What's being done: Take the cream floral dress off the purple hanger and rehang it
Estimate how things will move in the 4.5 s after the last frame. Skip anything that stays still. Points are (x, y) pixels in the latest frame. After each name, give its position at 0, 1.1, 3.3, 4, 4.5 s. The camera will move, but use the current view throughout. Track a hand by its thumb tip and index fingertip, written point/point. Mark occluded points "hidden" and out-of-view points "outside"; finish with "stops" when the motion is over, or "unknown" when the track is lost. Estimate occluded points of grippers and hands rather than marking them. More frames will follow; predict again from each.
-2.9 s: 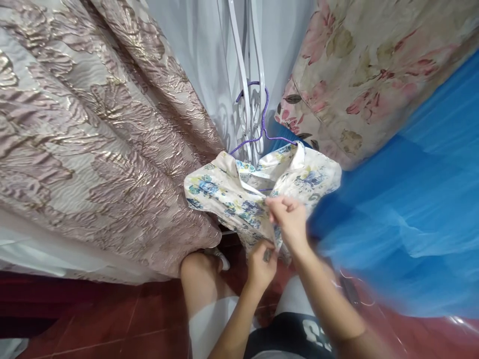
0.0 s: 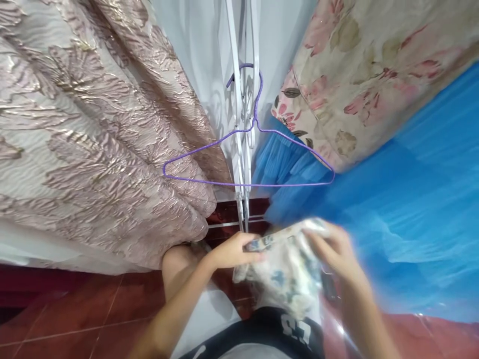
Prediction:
cream dress with blue flowers: (288, 267) (251, 199) (267, 202) (289, 255) (170, 294)
purple hanger: (253, 140) (253, 140) (253, 140) (209, 162) (180, 178)
left hand: (264, 257)/(260, 251) (156, 187)/(161, 179) (235, 267)/(229, 247) (248, 253)/(235, 181) (153, 237)/(166, 181)
right hand: (302, 232)/(303, 241) (287, 145)/(292, 152) (327, 139)/(320, 152) unknown

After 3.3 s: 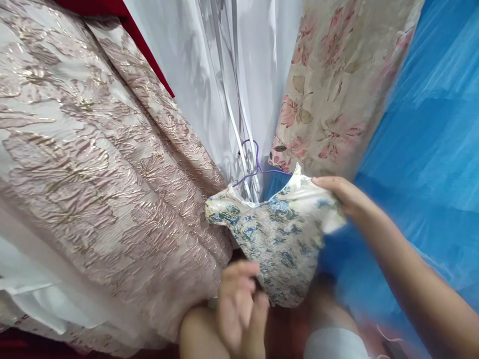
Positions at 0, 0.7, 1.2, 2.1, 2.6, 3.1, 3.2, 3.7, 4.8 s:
cream dress with blue flowers: (278, 234) (295, 265) (210, 324) (225, 260) (257, 242) (253, 235) (251, 232) (253, 225) (258, 230)
purple hanger: (259, 174) (231, 202) (211, 223) (221, 193) (250, 189) (244, 185) stops
left hand: (260, 287)/(253, 269) (267, 266)/(251, 218) (200, 266)/(203, 226) (187, 200)/(202, 191) (217, 200)/(228, 189) (228, 252)/(232, 253) (243, 254)/(246, 253) (246, 247)/(245, 241) (262, 257)/(266, 259)

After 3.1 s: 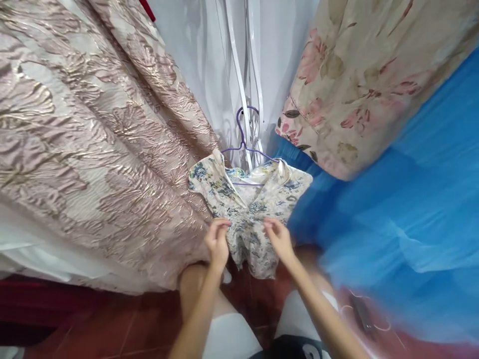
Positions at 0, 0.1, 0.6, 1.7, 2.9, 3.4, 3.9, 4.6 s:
cream dress with blue flowers: (250, 209) (249, 206) (251, 199) (256, 204) (255, 200) (256, 205) (259, 213) (258, 214)
left hand: (223, 225)/(227, 225) (238, 227)/(242, 226) (242, 220)/(241, 214) (258, 230)/(261, 233) (249, 205)/(250, 209) (254, 226)/(254, 229) (266, 258)/(262, 256) (269, 267)/(270, 274)
right hand: (267, 223)/(264, 222) (255, 219)/(254, 218) (247, 211)/(249, 209) (267, 239)/(264, 237) (268, 248)/(265, 249) (267, 241)/(262, 245) (264, 251)/(265, 258) (261, 240)/(260, 245)

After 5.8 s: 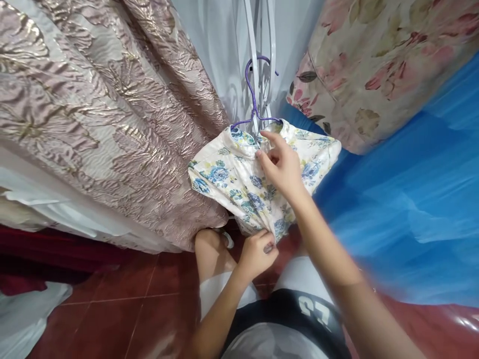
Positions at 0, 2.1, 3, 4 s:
cream dress with blue flowers: (260, 182) (253, 176) (253, 239) (266, 193)
left hand: (270, 249)/(270, 252) (174, 130)/(175, 139) (267, 207)/(267, 203) (207, 187)/(211, 192)
right hand: (258, 153)/(257, 145) (264, 203)/(267, 210) (265, 217)/(262, 223) (282, 129)/(299, 139)

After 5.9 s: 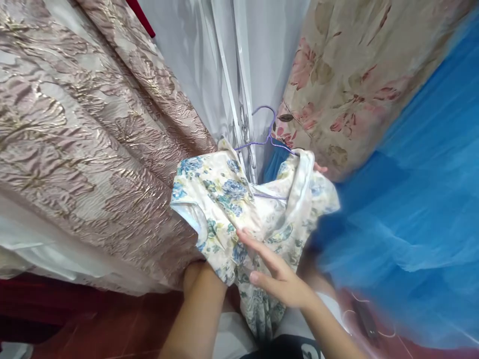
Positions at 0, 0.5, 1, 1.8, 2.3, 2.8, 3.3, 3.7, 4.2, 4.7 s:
cream dress with blue flowers: hidden hidden (243, 219) (250, 213) (256, 198) stops
right hand: (249, 279)/(242, 236) (270, 255)/(260, 247) (272, 238)/(269, 239) (253, 232)/(254, 238) (259, 227)/(257, 224) (262, 243)/(260, 244) (266, 256)/(263, 257) (271, 253)/(269, 255) (260, 236)/(258, 244) (255, 212)/(256, 214)

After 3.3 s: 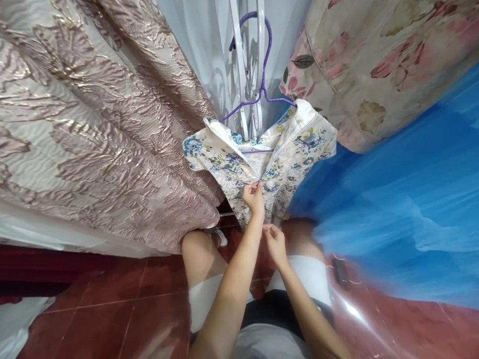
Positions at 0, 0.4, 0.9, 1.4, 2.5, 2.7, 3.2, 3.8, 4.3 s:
cream dress with blue flowers: (260, 168) (260, 169) (257, 170) (258, 169) (254, 189) (255, 185) (264, 180) (256, 168) (272, 184)
left hand: (259, 183)/(256, 188) (261, 187)/(254, 190) (256, 220)/(248, 218) (258, 223)/(257, 223) (259, 232)/(261, 233) (265, 237)/(266, 239) (236, 170)/(241, 155) (169, 88)/(174, 99) (208, 192)/(211, 192)
right hand: (264, 229)/(261, 230) (270, 227)/(267, 229) (260, 211)/(258, 219) (254, 185)/(255, 188) (253, 154)/(255, 167) (258, 117)/(258, 137) (262, 134)/(263, 148) (260, 178)/(268, 191) (264, 208)/(270, 218)

